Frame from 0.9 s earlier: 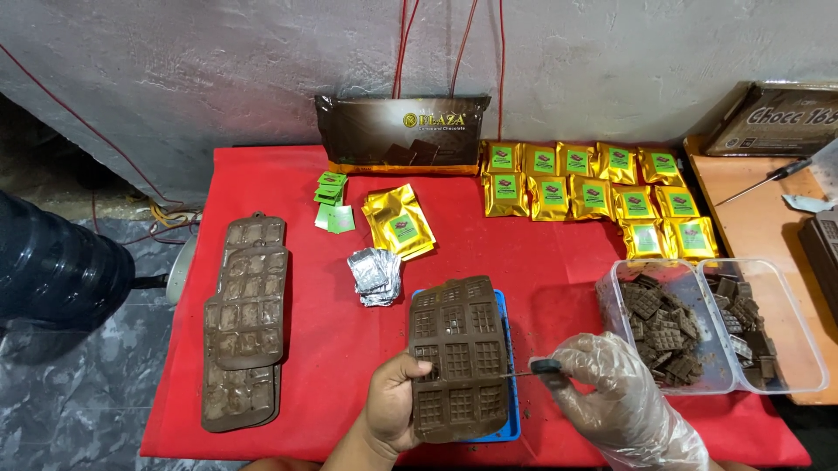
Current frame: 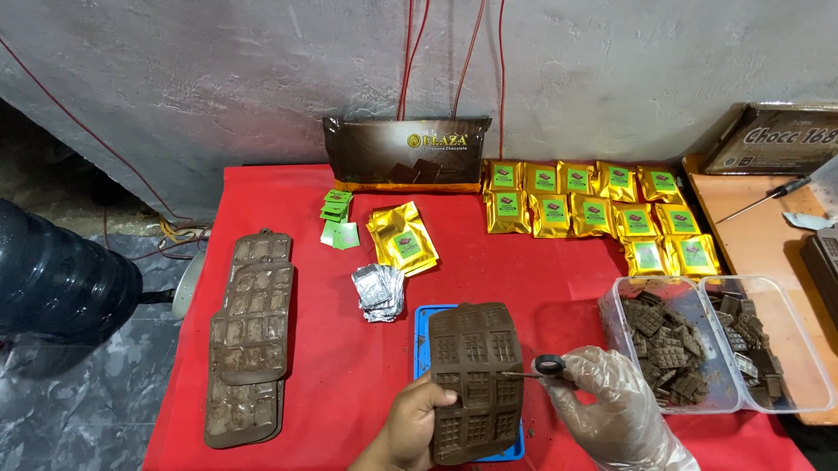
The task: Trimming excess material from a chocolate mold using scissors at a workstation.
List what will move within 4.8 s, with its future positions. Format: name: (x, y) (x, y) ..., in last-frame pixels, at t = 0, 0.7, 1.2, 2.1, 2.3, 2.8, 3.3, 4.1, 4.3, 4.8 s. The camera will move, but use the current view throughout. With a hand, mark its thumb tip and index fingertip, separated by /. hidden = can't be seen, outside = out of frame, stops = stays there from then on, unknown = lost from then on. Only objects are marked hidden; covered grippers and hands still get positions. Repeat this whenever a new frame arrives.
small black-handled scissors: (540, 370) (525, 384) (528, 382) (526, 383) (519, 392) (526, 380) (520, 391) (537, 376) (521, 381) (506, 391)
left hand: (451, 395)/(476, 367) (452, 393)/(480, 367) (455, 397)/(480, 372) (453, 396)/(479, 371) (451, 392)/(474, 370) (453, 397)/(477, 372) (451, 395)/(477, 370) (456, 381)/(473, 366) (452, 357)/(480, 361) (456, 358)/(493, 368)
right hand: (547, 377)/(544, 364) (539, 390)/(536, 385) (540, 384)/(534, 378) (537, 389)/(538, 385) (538, 399)/(531, 395) (536, 384)/(539, 383) (538, 399)/(521, 389) (542, 382)/(540, 373) (528, 389)/(527, 380) (533, 405)/(514, 397)

